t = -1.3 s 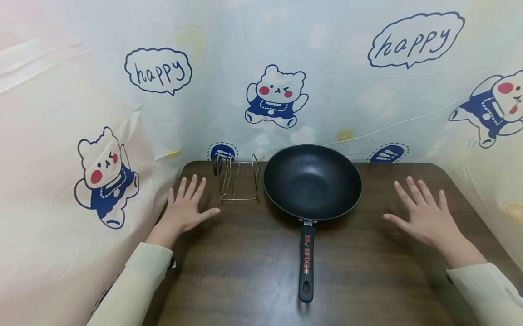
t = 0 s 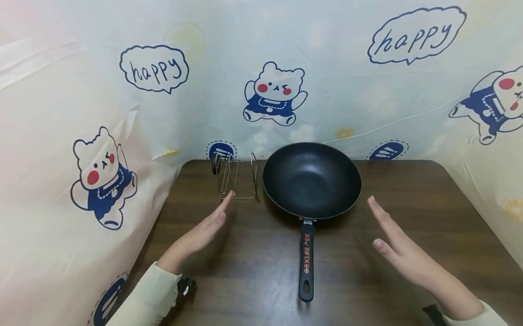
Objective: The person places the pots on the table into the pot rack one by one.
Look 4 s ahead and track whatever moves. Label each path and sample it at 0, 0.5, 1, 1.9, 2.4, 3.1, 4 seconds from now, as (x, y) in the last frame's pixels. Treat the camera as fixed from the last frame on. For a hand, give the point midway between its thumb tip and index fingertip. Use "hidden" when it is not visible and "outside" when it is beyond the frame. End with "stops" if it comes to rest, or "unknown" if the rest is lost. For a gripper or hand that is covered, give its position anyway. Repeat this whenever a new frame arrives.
left hand: (220, 201) (241, 209) (259, 211) (288, 220) (299, 222) (309, 224) (306, 229)
right hand: (364, 221) (358, 222) (345, 238) (315, 256) (300, 257) (292, 257) (293, 256)

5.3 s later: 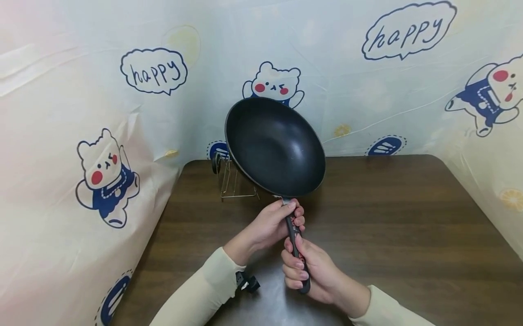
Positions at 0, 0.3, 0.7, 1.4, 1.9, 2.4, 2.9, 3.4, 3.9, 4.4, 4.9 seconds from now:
black wok with long handle: (275, 150) (266, 142) (260, 134) (241, 123) (229, 116) (232, 120) (241, 131) (247, 140) (249, 145) stops
left hand: (290, 209) (283, 202) (278, 201) (262, 194) (251, 188) (250, 189) (255, 194) (258, 198) (257, 200) (256, 200) (251, 201)
right hand: (287, 243) (285, 240) (279, 238) (267, 231) (259, 226) (257, 223) (262, 226) (263, 227) (261, 228) (257, 229) (254, 229)

